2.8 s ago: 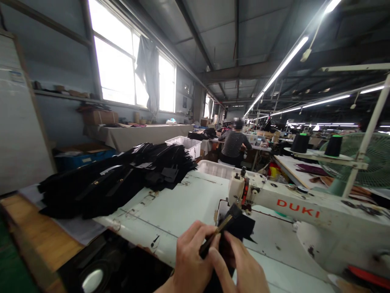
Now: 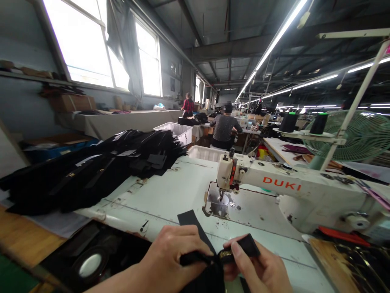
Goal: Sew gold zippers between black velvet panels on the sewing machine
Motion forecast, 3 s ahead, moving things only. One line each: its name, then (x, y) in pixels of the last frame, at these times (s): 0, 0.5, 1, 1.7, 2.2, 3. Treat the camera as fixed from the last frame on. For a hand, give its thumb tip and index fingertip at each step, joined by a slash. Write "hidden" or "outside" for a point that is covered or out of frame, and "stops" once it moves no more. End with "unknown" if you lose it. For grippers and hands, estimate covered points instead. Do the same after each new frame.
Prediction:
black velvet panel assembly with gold zipper: (208, 269) (205, 267) (199, 273) (183, 270) (187, 272) (182, 272)
left hand: (203, 260)/(214, 262) (191, 268)/(209, 263) (204, 263)/(202, 262) (180, 212)/(177, 209) (178, 218)/(175, 215) (172, 218)/(170, 215)

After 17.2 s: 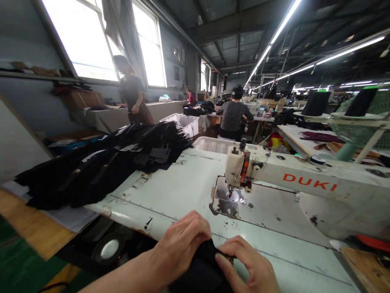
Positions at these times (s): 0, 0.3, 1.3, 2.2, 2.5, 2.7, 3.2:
black velvet panel assembly with gold zipper: (204, 270) (200, 261) (200, 259) (204, 255) (208, 255) stops
left hand: (203, 232)/(206, 243) (205, 223)/(203, 227) (218, 245)/(215, 242) (189, 204)/(185, 205) (191, 203)/(187, 203) (190, 201)/(187, 200) (192, 204)/(189, 202)
right hand: (219, 254)/(217, 260) (215, 248)/(220, 240) (224, 245)/(223, 242) (227, 267)/(235, 253) (231, 266)/(241, 255) (233, 270)/(248, 259) (233, 270)/(253, 261)

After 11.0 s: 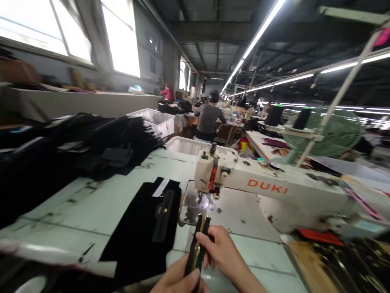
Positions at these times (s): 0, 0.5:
gold zipper on black tape: (197, 251) (195, 238)
right hand: (195, 232)/(201, 250) (200, 220)/(203, 214)

